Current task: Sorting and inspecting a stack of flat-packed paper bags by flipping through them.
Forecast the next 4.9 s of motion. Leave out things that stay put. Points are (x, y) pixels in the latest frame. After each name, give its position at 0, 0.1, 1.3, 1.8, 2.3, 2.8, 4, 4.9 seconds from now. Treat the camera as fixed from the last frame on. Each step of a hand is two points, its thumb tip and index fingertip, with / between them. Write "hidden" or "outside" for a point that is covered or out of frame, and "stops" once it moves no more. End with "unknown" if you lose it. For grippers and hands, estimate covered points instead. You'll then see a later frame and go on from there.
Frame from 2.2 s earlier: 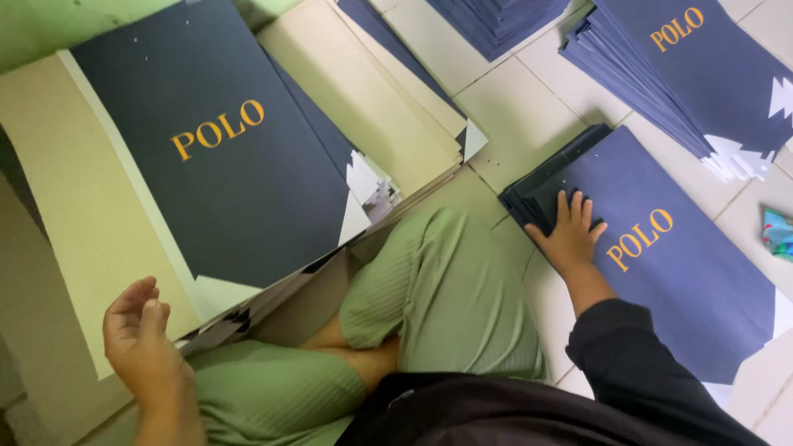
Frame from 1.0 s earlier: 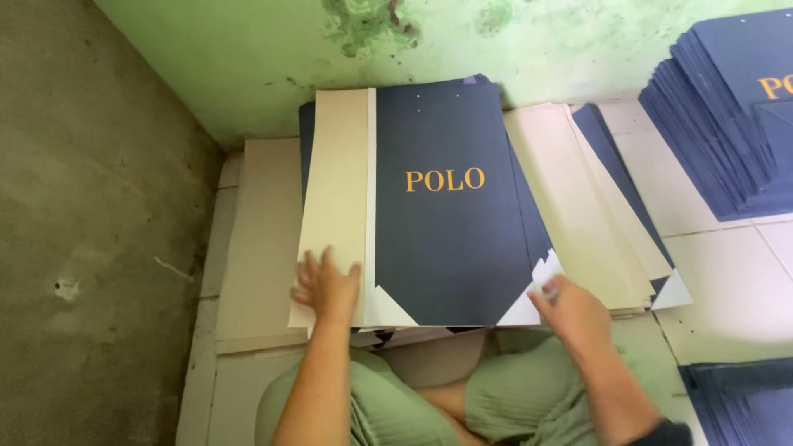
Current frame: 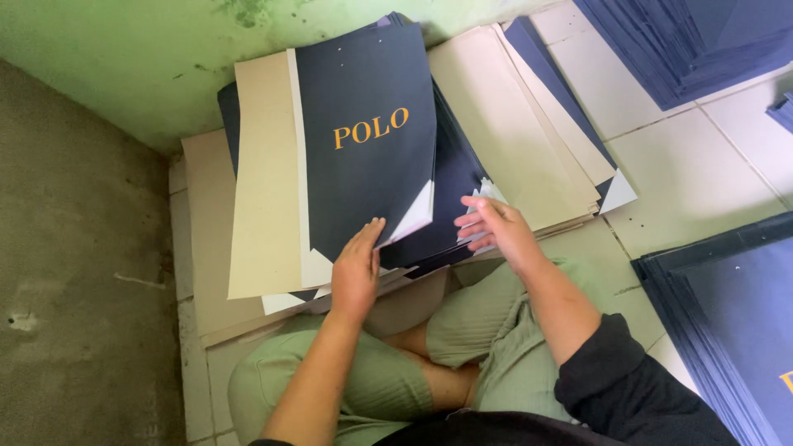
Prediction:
bunch of flat navy POLO paper bags: (341, 161) (342, 161) (336, 172) (336, 177) (336, 171) (325, 169) (342, 178) (332, 176)
left hand: (373, 250)/(383, 218) (380, 255)/(392, 223) (367, 254)/(377, 224) (371, 256)/(383, 227) (369, 256)/(380, 230) (345, 242)/(350, 222) (426, 283)/(409, 237) (356, 252)/(357, 246)
right hand: (482, 200)/(465, 200) (486, 196)/(460, 199) (485, 244)/(494, 231) (467, 244)/(478, 233) (454, 236)/(460, 247) (476, 229)/(473, 218) (473, 237)/(460, 221) (470, 257)/(477, 269)

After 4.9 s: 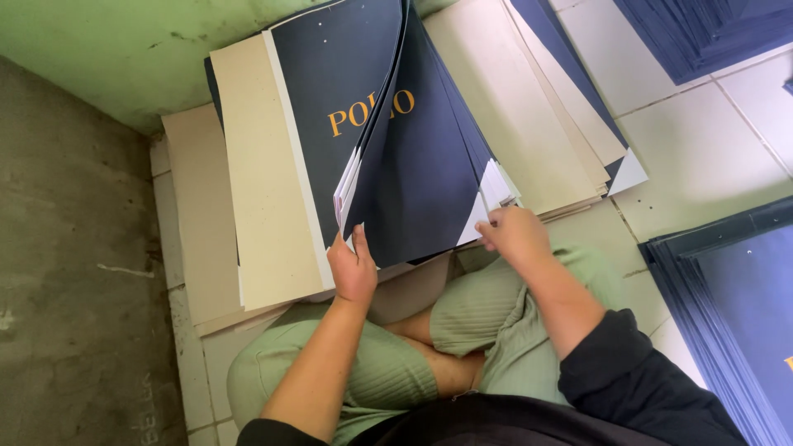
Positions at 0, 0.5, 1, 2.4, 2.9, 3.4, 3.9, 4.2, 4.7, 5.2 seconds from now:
left hand: (361, 227)/(362, 221) (361, 228)/(360, 220) (395, 253)/(395, 209) (432, 229)/(428, 205) (454, 231)/(435, 210) (417, 227)/(420, 226) (403, 224)/(412, 226) (470, 265)/(443, 210) (398, 225)/(401, 195) (372, 221)/(367, 195)
right hand: (479, 230)/(486, 242) (442, 228)/(446, 238) (494, 201)/(490, 205) (453, 241)/(459, 234) (467, 223)/(468, 209) (472, 227)/(485, 170) (454, 230)/(448, 215) (460, 213)/(451, 205) (474, 220)/(469, 217) (467, 261)/(488, 269)

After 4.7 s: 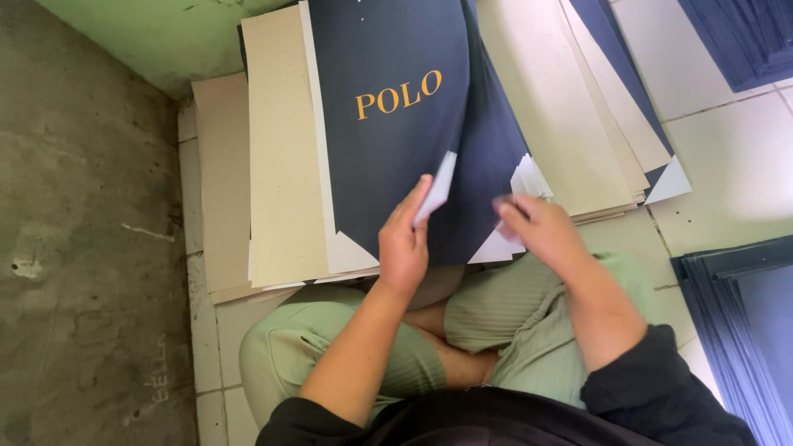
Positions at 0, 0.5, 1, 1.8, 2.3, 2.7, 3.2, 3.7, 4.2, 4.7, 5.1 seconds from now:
bunch of flat navy POLO paper bags: (365, 128) (356, 129) (357, 120) (303, 134) (233, 160) (339, 137) (370, 131) (372, 135) (341, 133) (340, 129) (377, 136)
left hand: (424, 210)/(430, 179) (398, 204)/(396, 176) (330, 203)/(338, 204) (215, 212)/(206, 193) (174, 230)/(163, 207) (360, 216)/(368, 185) (446, 246)/(467, 208) (453, 228)/(466, 198) (278, 218)/(263, 217) (365, 210)/(366, 185) (456, 234)/(473, 208)
right hand: (501, 211)/(495, 208) (489, 252)/(509, 262) (543, 181)/(546, 177) (570, 144)/(570, 116) (493, 25)/(478, 29) (527, 214)/(522, 193) (529, 223)/(520, 183) (517, 219)/(499, 195) (511, 230)/(525, 234) (548, 199)/(539, 193) (517, 227)/(503, 199)

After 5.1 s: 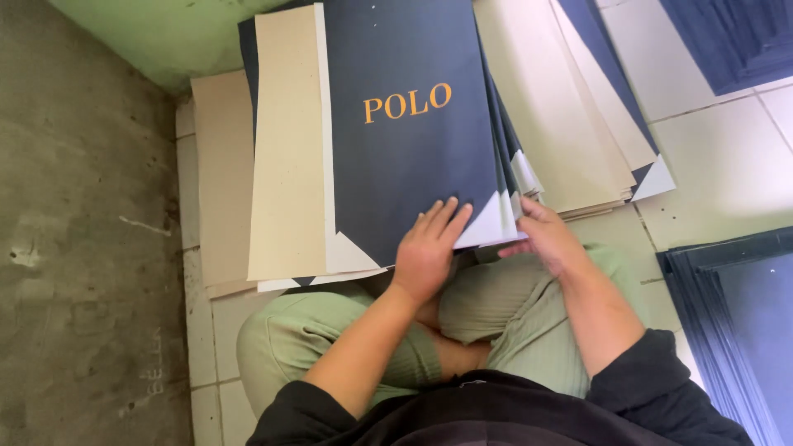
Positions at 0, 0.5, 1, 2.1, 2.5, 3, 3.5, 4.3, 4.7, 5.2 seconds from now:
bunch of flat navy POLO paper bags: (378, 130) (384, 126) (352, 117) (332, 128) (348, 126) (393, 122) (380, 112) (378, 119) (349, 108) (356, 131)
left hand: (453, 229)/(471, 204) (441, 220)/(446, 192) (346, 222)/(317, 210) (288, 221)/(266, 218) (321, 220)/(301, 212) (465, 206)/(482, 176) (465, 196)/(475, 166) (452, 202)/(445, 163) (341, 202)/(331, 195) (406, 201)/(407, 200)
right hand: (514, 225)/(501, 197) (496, 212)/(478, 201) (519, 203)/(531, 202) (555, 181)/(559, 176) (542, 187)/(540, 180) (513, 207)/(514, 189) (513, 200)/(515, 177) (525, 176)/(505, 169) (517, 195)/(529, 184) (522, 183)/(543, 178)

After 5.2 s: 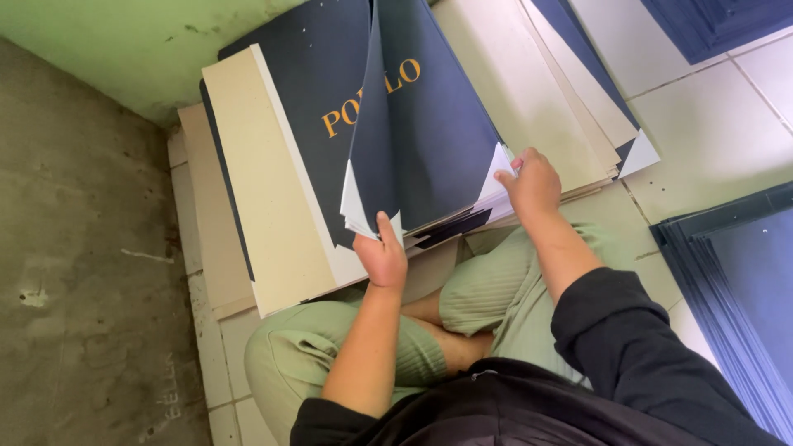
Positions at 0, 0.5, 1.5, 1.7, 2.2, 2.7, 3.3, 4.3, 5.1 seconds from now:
bunch of flat navy POLO paper bags: (325, 149) (335, 149) (344, 147) stops
left hand: (382, 211)/(384, 209) (412, 216)/(410, 223) (416, 211)/(416, 225) (421, 217)/(416, 219) (443, 223)/(422, 218) (421, 210)/(421, 231) (424, 213)/(422, 225) (462, 230)/(441, 195) (432, 221)/(425, 195)
right hand: (499, 178)/(518, 170) (500, 188)/(514, 194) (443, 209)/(455, 205) (440, 221)/(445, 220) (431, 231)/(422, 186) (510, 198)/(528, 208) (489, 198)/(504, 211) (462, 195)/(464, 208) (506, 202)/(519, 205)

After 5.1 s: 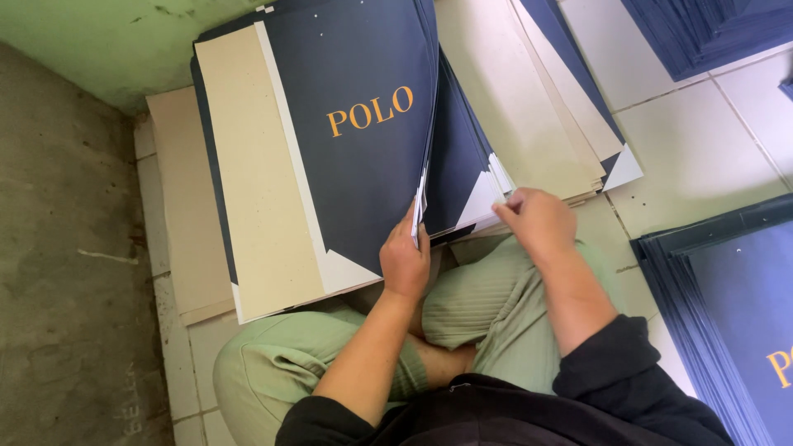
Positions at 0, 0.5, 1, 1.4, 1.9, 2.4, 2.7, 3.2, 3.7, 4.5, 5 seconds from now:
left hand: (423, 227)/(417, 200) (425, 225)/(420, 197) (399, 216)/(401, 233) (398, 213)/(397, 230) (416, 226)/(409, 207) (428, 232)/(418, 206) (428, 232)/(418, 206) (430, 231)/(423, 207) (428, 228)/(421, 208) (431, 229)/(426, 208) (442, 245)/(432, 205)
right hand: (499, 211)/(511, 214) (482, 210)/(500, 216) (495, 200)/(505, 213) (495, 197)/(498, 189) (463, 201)/(461, 198) (441, 213)/(446, 221) (442, 212)/(448, 216) (468, 200)/(462, 211) (502, 200)/(505, 196) (473, 206)/(477, 215) (455, 206)/(453, 217)

